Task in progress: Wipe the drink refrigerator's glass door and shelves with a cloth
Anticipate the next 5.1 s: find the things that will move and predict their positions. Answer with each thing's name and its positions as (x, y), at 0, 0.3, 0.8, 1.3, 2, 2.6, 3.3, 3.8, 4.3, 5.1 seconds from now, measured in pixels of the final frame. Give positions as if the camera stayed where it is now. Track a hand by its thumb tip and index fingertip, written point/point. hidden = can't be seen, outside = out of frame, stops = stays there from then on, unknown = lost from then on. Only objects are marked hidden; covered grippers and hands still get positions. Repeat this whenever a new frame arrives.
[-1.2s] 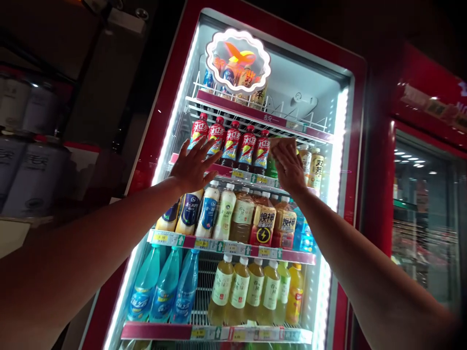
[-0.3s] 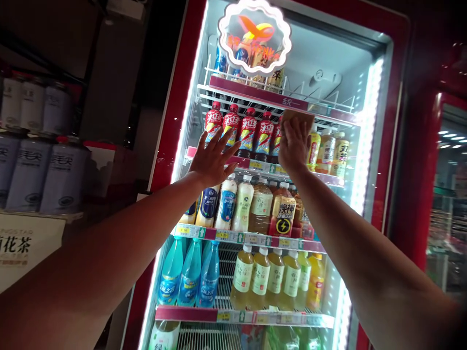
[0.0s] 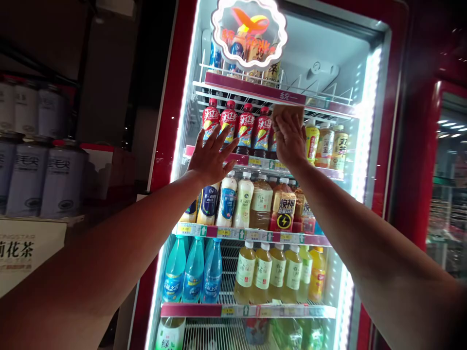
brown cleaning cloth: (287, 118) (272, 120) (267, 115) (238, 121) (232, 116) (205, 129) (206, 145) (246, 142) (256, 150) (286, 154)
right hand: (273, 132)/(271, 117) (261, 136)/(257, 121) (256, 133)/(251, 117) (233, 136)/(226, 122) (223, 135)/(215, 119) (207, 149)/(188, 134) (209, 165)/(195, 152) (238, 163)/(230, 148) (248, 172)/(243, 152) (275, 176)/(272, 157)

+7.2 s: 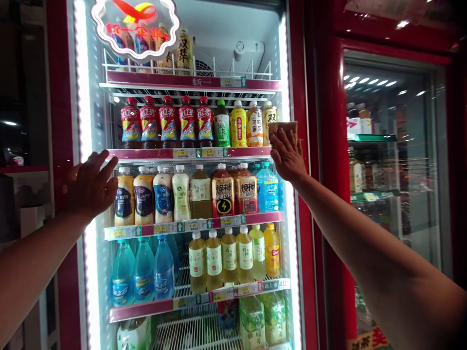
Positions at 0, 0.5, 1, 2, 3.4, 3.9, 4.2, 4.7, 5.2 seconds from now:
brown cleaning cloth: (283, 134) (285, 153) (284, 158) (255, 166) (206, 162) (184, 174) (180, 163) (159, 171) (146, 173)
left hand: (116, 179)/(118, 158) (119, 178)/(120, 160) (170, 191)/(175, 170) (194, 203)/(186, 174) (184, 202)/(184, 180) (174, 206)/(175, 186) (170, 210)/(165, 187) (162, 216)/(156, 191) (154, 223)/(147, 200)
right hand: (269, 153)/(268, 137) (275, 171)/(273, 154) (269, 175)/(270, 158) (247, 183)/(245, 164) (198, 183)/(195, 162) (180, 193)/(173, 174) (173, 186)/(171, 167) (153, 192)/(150, 171) (138, 195)/(136, 177)

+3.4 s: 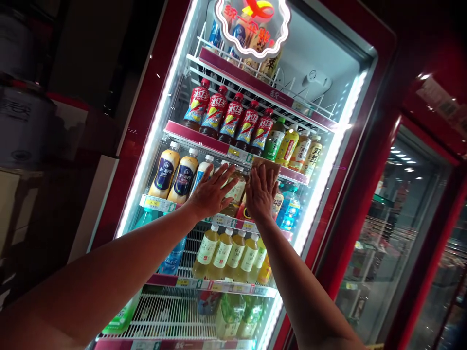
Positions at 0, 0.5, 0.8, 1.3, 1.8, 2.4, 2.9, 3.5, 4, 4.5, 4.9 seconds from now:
brown cleaning cloth: (265, 171) (242, 174) (242, 163) (224, 164) (210, 161) (197, 139) (181, 143) (166, 135) (165, 143) (158, 168) (176, 172)
left hand: (231, 198)/(239, 179) (220, 198)/(229, 181) (215, 200)/(220, 179) (207, 203)/(212, 179) (198, 207)/(202, 184) (188, 209)/(196, 190) (179, 214)/(189, 195) (172, 217)/(181, 199) (168, 220)/(178, 204) (168, 221)/(172, 210) (169, 221)/(167, 198)
right hand: (248, 185)/(253, 167) (230, 189)/(231, 170) (227, 180)/(230, 162) (211, 180)/(213, 160) (197, 177)/(197, 159) (180, 159)/(185, 143) (163, 162)/(166, 145) (150, 156)/(150, 143) (148, 166)/(147, 149) (146, 188)/(145, 170) (167, 194)/(165, 175)

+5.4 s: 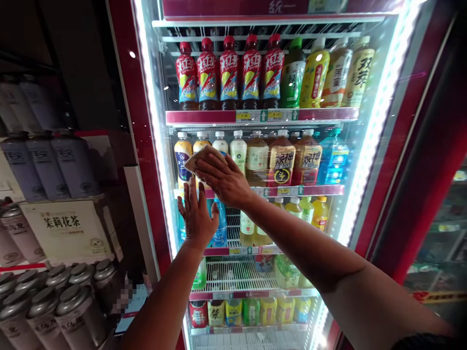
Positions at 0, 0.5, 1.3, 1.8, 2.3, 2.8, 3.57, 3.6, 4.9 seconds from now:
brown cleaning cloth: (204, 161) (224, 150) (249, 147) (270, 143) (281, 151) (294, 156) (314, 150) (312, 154) (330, 156)
left hand: (214, 204)/(203, 182) (224, 200)/(202, 180) (242, 190)/(232, 166) (249, 185)/(236, 162) (250, 185)/(234, 163) (248, 185)/(237, 165) (269, 190)/(260, 171) stops
right hand: (207, 182)/(195, 170) (222, 176)/(212, 160) (246, 173)/(236, 157) (262, 168)/(256, 149) (274, 174)/(271, 154) (284, 179)/(286, 160) (295, 172)/(291, 153) (294, 175)/(290, 156) (314, 175)/(314, 154)

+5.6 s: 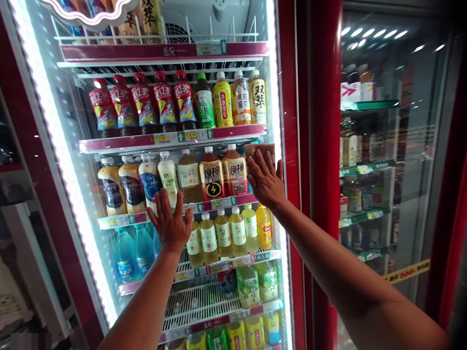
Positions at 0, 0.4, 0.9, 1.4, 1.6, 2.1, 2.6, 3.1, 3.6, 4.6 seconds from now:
brown cleaning cloth: (260, 157) (271, 157) (279, 171) (272, 177) (263, 191) (251, 187) (238, 186) (226, 183) (217, 187) (193, 200)
left hand: (191, 209)/(180, 192) (191, 209)/(181, 192) (191, 209)/(180, 192) (191, 209)/(180, 192) (191, 209)/(180, 192) (191, 210)/(183, 194) (190, 210)/(185, 195) (190, 212)/(188, 198) (188, 215)/(192, 203) (175, 230)/(176, 215)
right hand: (247, 179)/(247, 158) (258, 175)/(258, 156) (264, 190)/(268, 171) (258, 197)/(261, 181) (253, 208)/(253, 194) (245, 206)/(243, 192) (234, 207)/(229, 193) (223, 204)/(217, 188) (212, 208)/(205, 192) (190, 219)/(179, 204)

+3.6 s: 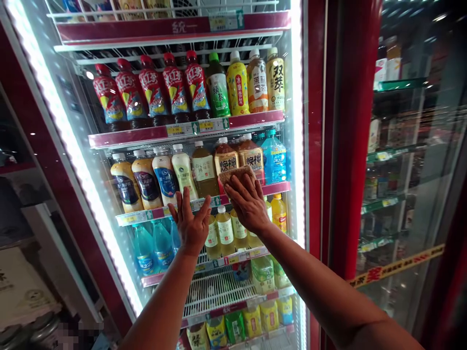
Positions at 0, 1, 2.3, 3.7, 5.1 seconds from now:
brown cleaning cloth: (238, 180) (213, 194) (177, 199) (140, 213) (109, 213)
left hand: (207, 210)/(211, 198) (195, 225)/(196, 210) (178, 236)/(156, 218) (166, 246)/(133, 230) (148, 258)/(122, 247)
right hand: (232, 201)/(227, 185) (210, 214)/(199, 198) (175, 222)/(161, 208) (146, 231)/(128, 221) (120, 236)/(98, 231)

